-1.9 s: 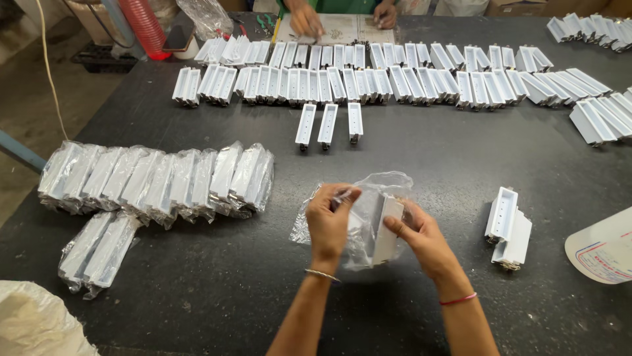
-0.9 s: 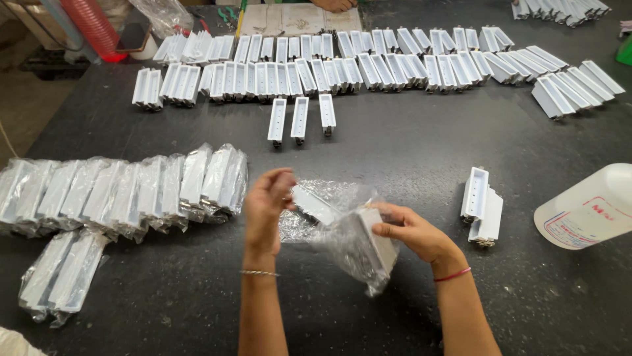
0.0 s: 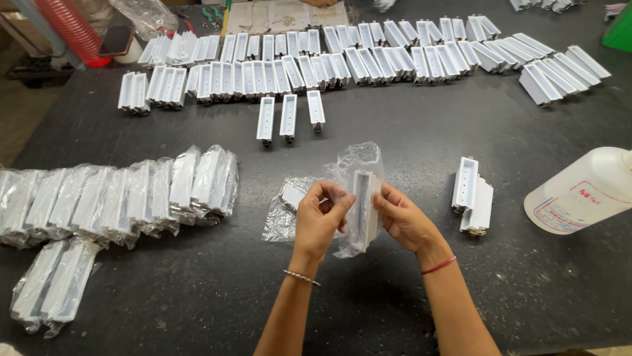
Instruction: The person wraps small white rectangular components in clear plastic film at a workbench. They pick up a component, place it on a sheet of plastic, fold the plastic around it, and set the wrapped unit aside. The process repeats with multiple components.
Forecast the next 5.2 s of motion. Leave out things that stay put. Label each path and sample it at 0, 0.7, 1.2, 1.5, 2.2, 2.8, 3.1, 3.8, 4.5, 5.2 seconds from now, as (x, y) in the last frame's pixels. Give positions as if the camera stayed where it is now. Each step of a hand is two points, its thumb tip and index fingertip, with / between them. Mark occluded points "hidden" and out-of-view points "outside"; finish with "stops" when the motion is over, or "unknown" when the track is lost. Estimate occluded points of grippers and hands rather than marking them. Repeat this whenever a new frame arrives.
white component in clear plastic bag: (362, 210) (303, 212) (268, 194) (336, 198) (368, 162) (364, 164) (373, 168) (382, 173) stops
left hand: (354, 198)/(344, 196) (303, 194)/(292, 184) (271, 186)/(276, 168) (335, 200)/(335, 177) (373, 158)/(373, 149) (374, 167)/(363, 146) (381, 174)/(377, 152) (389, 177)/(391, 164) (388, 174)/(386, 164) (387, 177)/(387, 161)
right hand: (378, 196)/(363, 187) (317, 199)/(307, 189) (282, 193)/(292, 165) (354, 186)/(361, 173) (389, 149)/(385, 141) (380, 160)/(374, 151) (387, 162)/(386, 149) (390, 168)/(386, 164) (386, 174)/(384, 160) (391, 164)/(391, 164)

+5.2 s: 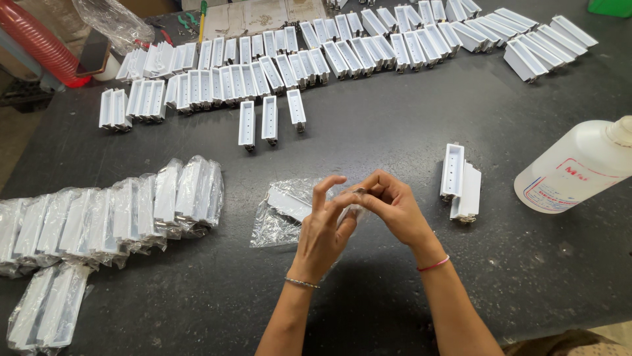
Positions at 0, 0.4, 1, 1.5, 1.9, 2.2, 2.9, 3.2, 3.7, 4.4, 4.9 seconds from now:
white component in clear plastic bag: (348, 211) (347, 211) (350, 231) (341, 226) (342, 229) (341, 226) (293, 178) (308, 177) (197, 191) (183, 214) hidden
left hand: (357, 213)/(353, 193) (355, 214)/(349, 198) (359, 231)/(356, 211) (347, 224)/(346, 210) (349, 226)/(346, 211) (350, 225)/(345, 210) (318, 182)/(304, 162) (330, 187)/(320, 157) (207, 201)/(187, 182) (264, 217)/(262, 211) (349, 306)/(354, 306)
right hand: (360, 196)/(361, 194) (372, 201)/(355, 191) (366, 219)/(356, 211) (350, 214)/(350, 208) (354, 214)/(354, 212) (361, 215)/(354, 213) (326, 171)/(326, 168) (336, 157)/(339, 161) (342, 127)/(338, 126) (358, 134)/(352, 137) (350, 152)/(341, 154)

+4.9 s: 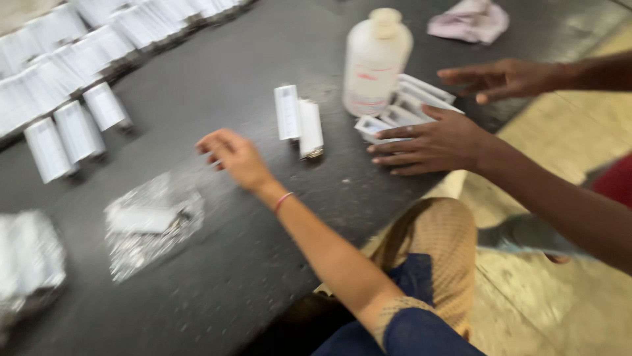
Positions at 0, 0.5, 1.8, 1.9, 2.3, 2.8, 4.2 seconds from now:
white rectangular component: (287, 112) (287, 112) (287, 112) (287, 112) (287, 112) (283, 135) (256, 159)
white rectangular component: (310, 128) (310, 128) (310, 128) (310, 128) (310, 128) (302, 145) (273, 159)
white rectangular component: (380, 132) (380, 132) (380, 132) (380, 132) (380, 132) (380, 132) (299, 157)
bunch of white rectangular components: (417, 102) (417, 102) (417, 102) (417, 102) (395, 145) (393, 154) (354, 160)
right hand: (207, 137)/(198, 145) (200, 149)/(192, 157) (355, 79)/(365, 57) (366, 92)/(377, 73) (396, 161)/(396, 108) (378, 164)/(400, 115) (337, 162)/(356, 117)

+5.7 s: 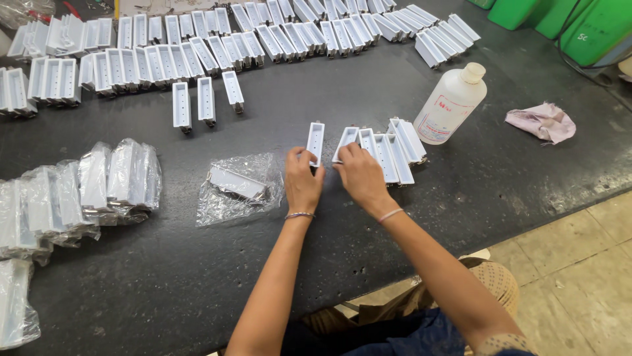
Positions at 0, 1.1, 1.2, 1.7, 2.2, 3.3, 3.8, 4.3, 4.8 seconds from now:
white component in clear plastic bag: (238, 185) (238, 185) (238, 185) (238, 185) (238, 185) (237, 183) (250, 216) (251, 176) (271, 194)
white rectangular component: (315, 143) (341, 146) (342, 145) (343, 142) (328, 151) stops
white rectangular component: (346, 144) (356, 157) stops
left hand: (323, 160)/(315, 153) (342, 173)/(334, 155) (343, 173)/(335, 154) (351, 172)/(339, 144) (347, 159)/(337, 133) (227, 152)/(203, 146) (256, 197)/(252, 193) (231, 164)/(234, 162) (183, 162)/(182, 161)
right hand: (329, 165)/(334, 153) (410, 152)/(416, 128) (416, 148)/(421, 128) (452, 145)/(441, 146) (439, 133)/(440, 129) (262, 185)/(265, 183) (272, 187)/(263, 185) (272, 166)/(272, 149) (267, 185)/(265, 172)

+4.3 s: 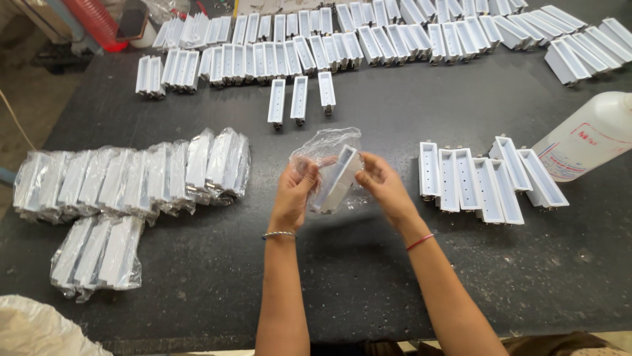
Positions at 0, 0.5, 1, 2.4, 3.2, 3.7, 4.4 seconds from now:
white component in clear plastic bag: (336, 180) (351, 202) (364, 222) (355, 196) (339, 178) (344, 184) (354, 187)
left hand: (317, 164)/(319, 162) (274, 156)/(273, 155) (319, 185)/(321, 185) (347, 174)/(346, 160) (351, 175)/(344, 166) (348, 176)/(343, 162) (359, 192)/(349, 169)
right hand: (356, 173)/(357, 154) (347, 191)/(345, 177) (353, 208)/(346, 204) (352, 188)/(354, 162) (383, 163)/(382, 153) (368, 177)/(367, 178) (371, 184)/(364, 168)

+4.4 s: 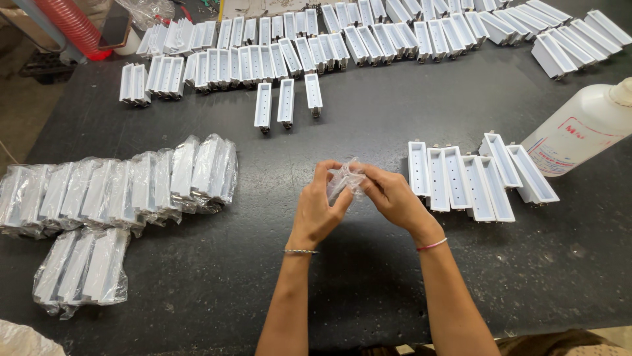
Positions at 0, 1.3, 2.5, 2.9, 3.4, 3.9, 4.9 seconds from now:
white component in clear plastic bag: (342, 184) (348, 188) (350, 191) (350, 190) (349, 189) (349, 184) (362, 186)
left hand: (348, 189)/(338, 166) (353, 187)/(355, 174) (354, 192)/(354, 177) (361, 190)/(358, 172) (354, 185)/(355, 175) (357, 184)/(353, 169) (368, 186)/(367, 171)
right hand: (360, 180)/(353, 164) (372, 170)/(354, 171) (367, 184)/(358, 174) (366, 180)/(358, 174) (371, 179)/(356, 171) (357, 193)/(354, 166) (373, 174)/(365, 167)

